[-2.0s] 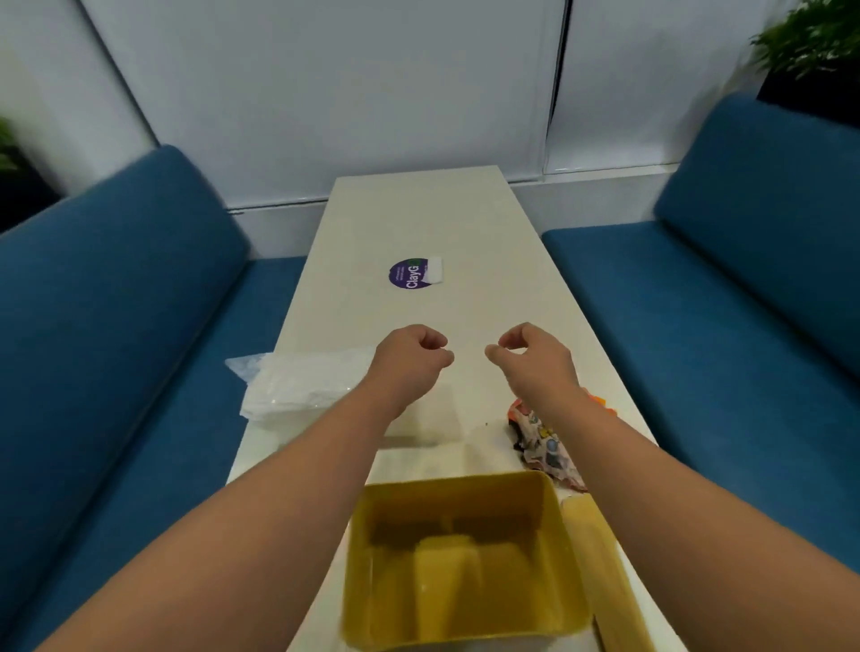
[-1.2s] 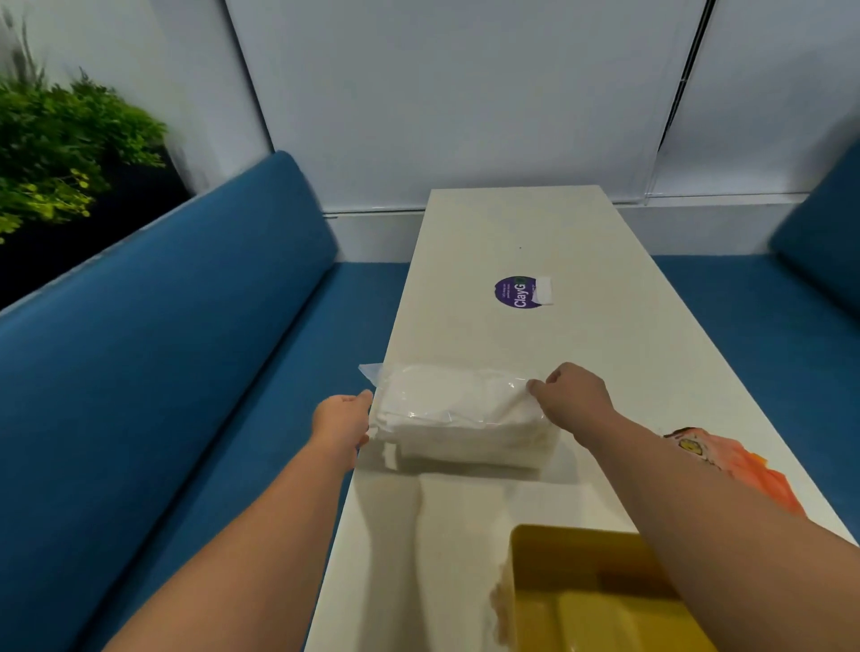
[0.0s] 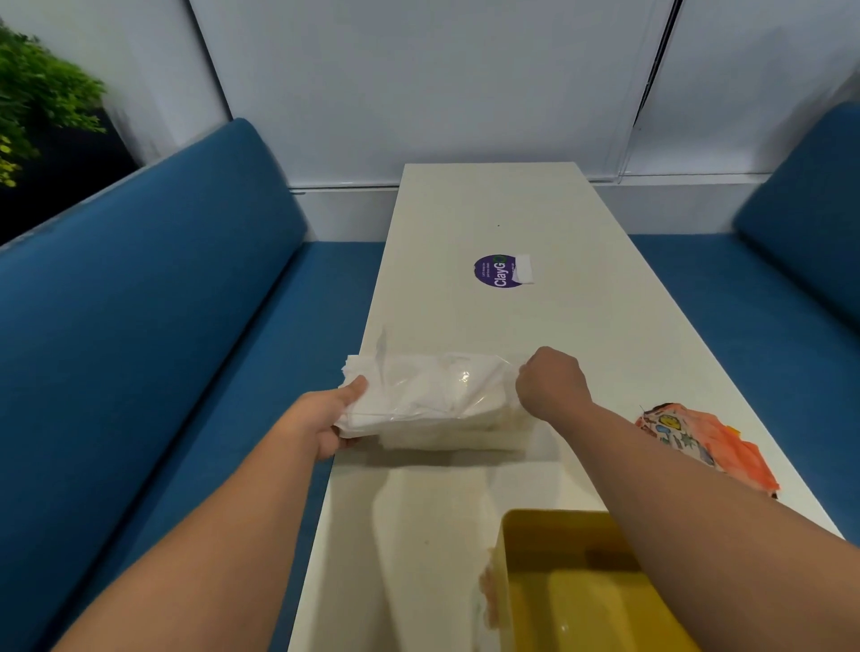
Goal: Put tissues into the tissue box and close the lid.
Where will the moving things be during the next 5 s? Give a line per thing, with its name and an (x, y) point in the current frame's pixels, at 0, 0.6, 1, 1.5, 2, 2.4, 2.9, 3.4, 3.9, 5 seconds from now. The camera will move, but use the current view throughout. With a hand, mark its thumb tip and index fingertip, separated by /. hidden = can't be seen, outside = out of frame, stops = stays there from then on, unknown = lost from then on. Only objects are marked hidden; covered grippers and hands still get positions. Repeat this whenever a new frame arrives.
stack of white tissues: (425, 394) (394, 397) (343, 404) (251, 383) (610, 290) (685, 510) (702, 571) (647, 568) (618, 572) (583, 581)
clear plastic bag: (453, 399) (460, 399) (455, 408) (473, 441) stops
left hand: (373, 383)/(371, 397) (355, 390)/(350, 399) (301, 401)/(302, 404) (213, 359)/(188, 360) (518, 260)/(496, 269) (653, 494)/(585, 468) (682, 597)/(635, 591) (594, 555)/(523, 490) (569, 586)/(536, 531) (586, 635)/(588, 579)
right hand: (537, 376)/(535, 384) (537, 367)/(540, 369) (537, 369)/(541, 371) (483, 350)/(507, 340) (589, 377)/(524, 404) outside/(745, 454) (832, 595)/(822, 507) (778, 593)/(758, 526) (708, 612)/(690, 522) (667, 649)/(617, 575)

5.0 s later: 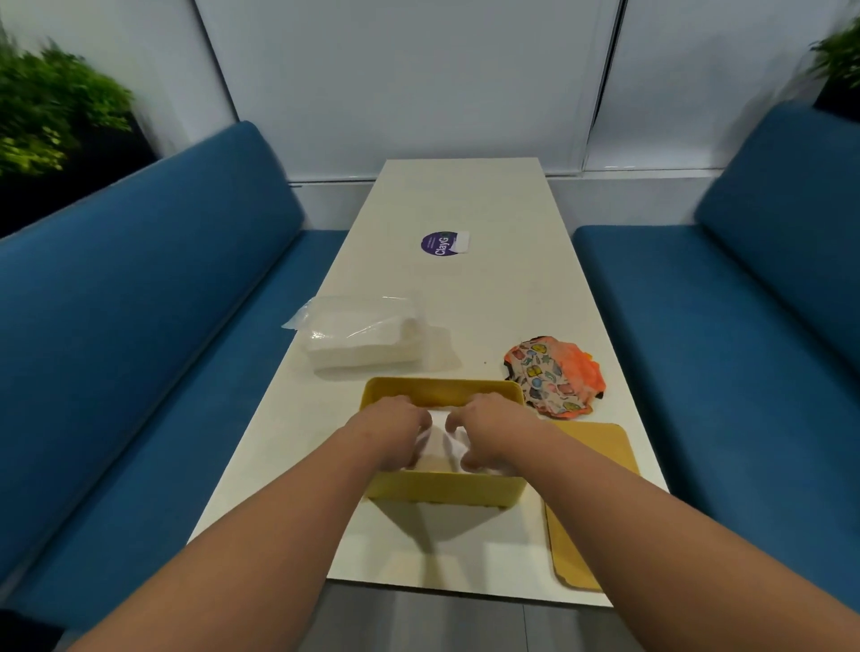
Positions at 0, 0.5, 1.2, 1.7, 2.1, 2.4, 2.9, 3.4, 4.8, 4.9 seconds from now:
stack of white tissues: (363, 337) (363, 337) (351, 329) (356, 337) (343, 339) (340, 336) (338, 340) (304, 348) (170, 334) (153, 316)
clear plastic bag: (360, 332) (360, 332) (352, 326) (358, 326) (350, 330) (356, 333) (352, 329) (351, 333) (339, 342) (339, 342)
left hand: (411, 455)/(426, 429) (299, 361)/(306, 369) (330, 314)/(304, 339) (344, 324)/(325, 330) (333, 325)/(298, 334) (362, 326)/(293, 306) (346, 336)/(294, 324) (295, 345)/(245, 323) (155, 339)/(148, 348) (142, 313)/(134, 327)
right hand: (462, 463)/(445, 426) (419, 326)/(425, 328) (400, 301)/(410, 320) (414, 294)/(414, 323) (407, 295)/(406, 322) (401, 296)/(401, 322) (411, 295)/(408, 320) (405, 294)/(407, 320) (388, 296)/(414, 291) (378, 288)/(408, 283)

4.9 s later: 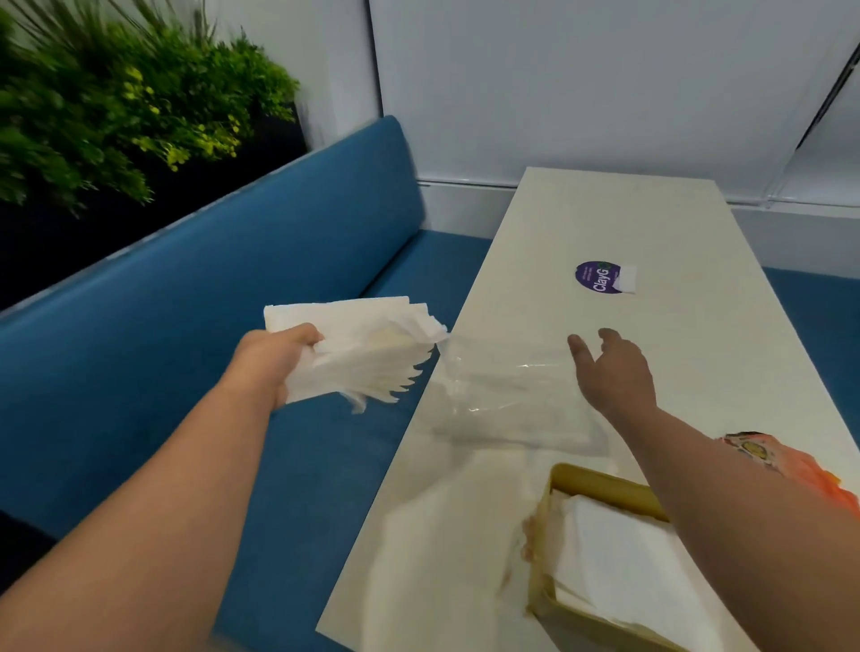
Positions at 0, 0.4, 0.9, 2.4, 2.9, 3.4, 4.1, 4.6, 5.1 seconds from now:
stack of white tissues: (349, 350) (524, 283) (671, 449) (689, 582) (681, 579) (690, 571) (676, 572) (675, 567) (667, 566)
left hand: (326, 332)/(313, 342) (472, 247)/(464, 252) (601, 409)/(581, 403) (656, 539)/(632, 495) (601, 470)/(602, 475) (598, 443)/(604, 451) (652, 537)/(636, 516) (629, 545)/(616, 538) (618, 517)/(619, 506)
right hand: (573, 337)/(601, 334) (591, 359)/(558, 381) outside/(737, 432) (718, 537)/(709, 530) (732, 539)/(735, 536) (741, 525)/(748, 528) (699, 574)/(698, 549) (703, 574)/(709, 558) (698, 547)/(691, 523)

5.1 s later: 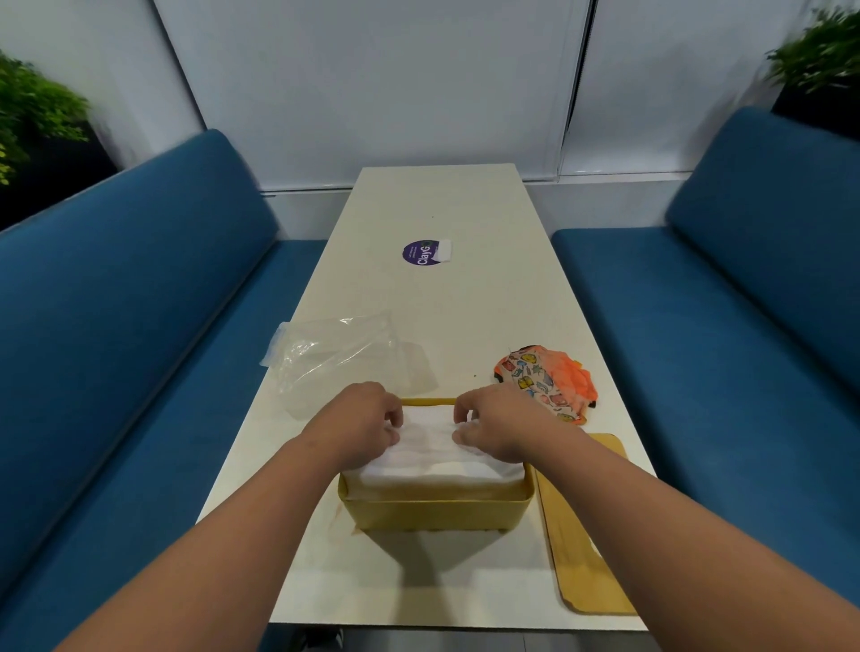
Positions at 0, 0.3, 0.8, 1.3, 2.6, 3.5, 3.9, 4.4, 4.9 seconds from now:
wooden slotted lid: (591, 531) (591, 531) (591, 531) (610, 528) (439, 398) (435, 448) (438, 449) (435, 454) (435, 460)
left hand: (399, 427)/(402, 419) (429, 420)/(424, 404) (451, 494)/(456, 427) (450, 507)/(459, 433) (384, 365)/(354, 351) (395, 441)/(375, 382) (399, 435)/(393, 387) (414, 435)/(418, 429) (418, 432)/(416, 432)
right hand: (452, 428)/(453, 415) (459, 393)/(468, 393) (595, 445)/(619, 433) (607, 496)/(633, 498) (471, 378)/(464, 340) (463, 428)/(462, 389) (466, 428)/(464, 387) (437, 441)/(448, 430) (448, 433)/(450, 434)

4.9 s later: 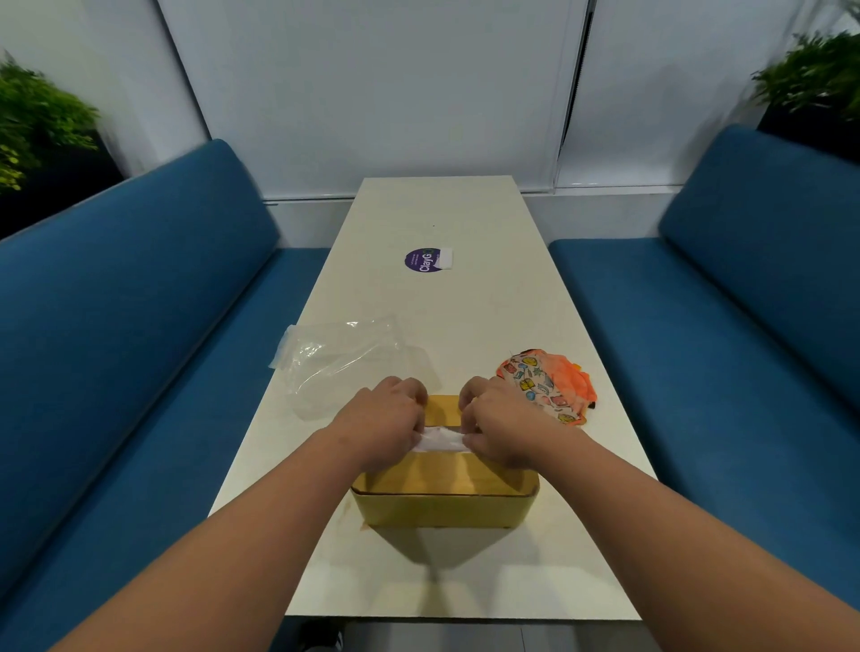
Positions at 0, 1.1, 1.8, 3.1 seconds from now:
stack of white tissues: (441, 438) (441, 420) stops
left hand: (426, 428)/(424, 429) (427, 415)/(424, 404) (437, 482)/(426, 392) (418, 401)/(392, 357)
right hand: (455, 430)/(457, 431) (451, 419)/(461, 421) (461, 479)/(459, 397) (489, 388)/(506, 362)

